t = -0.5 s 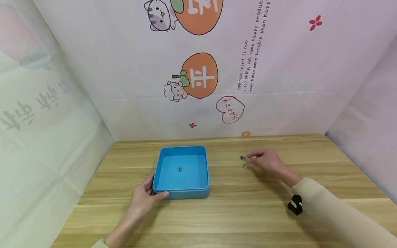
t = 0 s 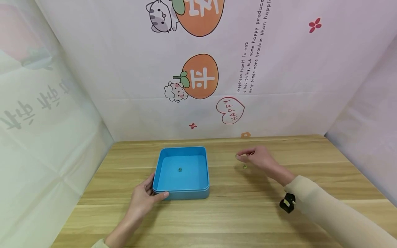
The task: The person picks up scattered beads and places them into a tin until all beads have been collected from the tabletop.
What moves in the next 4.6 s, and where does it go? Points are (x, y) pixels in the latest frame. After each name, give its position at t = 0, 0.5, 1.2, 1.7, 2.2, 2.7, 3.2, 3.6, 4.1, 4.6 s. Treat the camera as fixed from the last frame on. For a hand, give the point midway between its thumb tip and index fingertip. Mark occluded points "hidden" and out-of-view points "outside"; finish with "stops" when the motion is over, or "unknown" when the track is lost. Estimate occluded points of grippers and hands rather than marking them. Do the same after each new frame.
pale green glass bead: (236, 156) (224, 152) (205, 151) (194, 151) (189, 151) (183, 152) (179, 153) (177, 154) (183, 171) (183, 171)
right hand: (241, 157) (229, 153) (209, 152) (199, 152) (194, 152) (189, 153) (186, 154) (185, 155) (192, 149) (214, 153)

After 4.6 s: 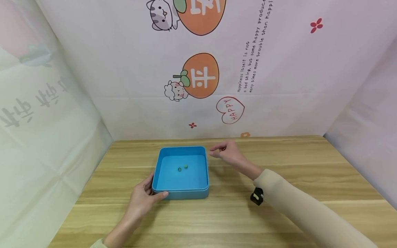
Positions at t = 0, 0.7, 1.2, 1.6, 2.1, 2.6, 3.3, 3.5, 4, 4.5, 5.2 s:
yellow-green glass bead: (244, 166) (244, 166) (244, 167) (244, 167) (244, 166) (243, 165) (240, 159) (238, 157) (230, 154) (218, 153) (200, 154)
right hand: (214, 152) (241, 159) (248, 166) (249, 167) (249, 167) (249, 165) (244, 159) (242, 158) (233, 154) (222, 154) (204, 154)

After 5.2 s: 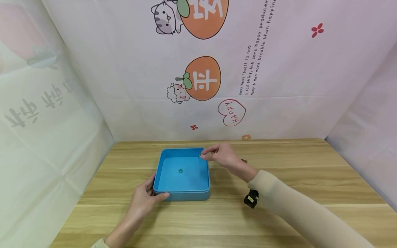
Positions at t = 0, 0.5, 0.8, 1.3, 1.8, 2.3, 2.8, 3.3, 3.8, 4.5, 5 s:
yellow-green glass bead: (201, 156) (194, 157) (191, 156) (186, 159) (184, 158) (188, 173) stops
right hand: (205, 156) (198, 157) (195, 158) (190, 159) (189, 158) (195, 154) (213, 152) (233, 151) (247, 154) (252, 158) (252, 161)

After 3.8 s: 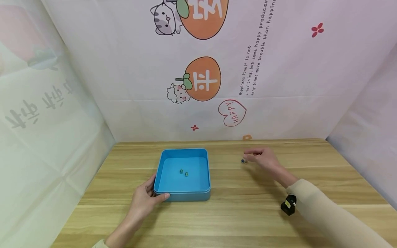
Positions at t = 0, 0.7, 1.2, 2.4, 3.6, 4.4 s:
amber glass bead: (246, 162) (246, 162) (246, 162) (246, 162) (247, 160) (243, 154)
right hand: (247, 154) (253, 159) (252, 162) (250, 163) (252, 161) (247, 155)

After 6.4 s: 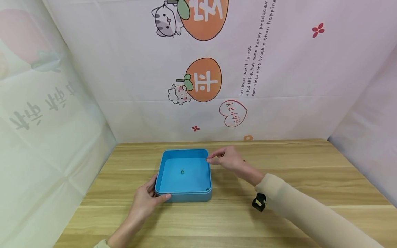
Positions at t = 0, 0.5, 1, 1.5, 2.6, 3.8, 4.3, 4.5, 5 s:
amber glass bead: (207, 160) (200, 161) (191, 163) (184, 165) (181, 179) stops
right hand: (212, 160) (204, 161) (196, 164) (189, 166) (186, 165) (246, 156) (249, 161) stops

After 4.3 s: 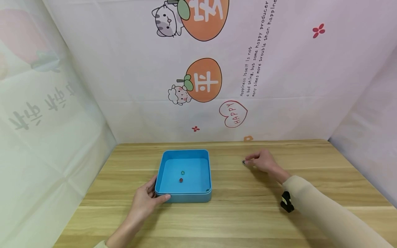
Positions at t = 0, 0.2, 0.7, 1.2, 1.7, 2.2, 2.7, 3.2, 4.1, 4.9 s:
dark blue glass bead: (244, 162) (244, 162) (244, 162) (243, 162) (241, 159) (234, 157) (226, 155) (215, 156) (198, 158) (186, 161)
right hand: (249, 162) (249, 162) (248, 162) (248, 163) (244, 160) (239, 157) (230, 156) (221, 157) (203, 159) (191, 161)

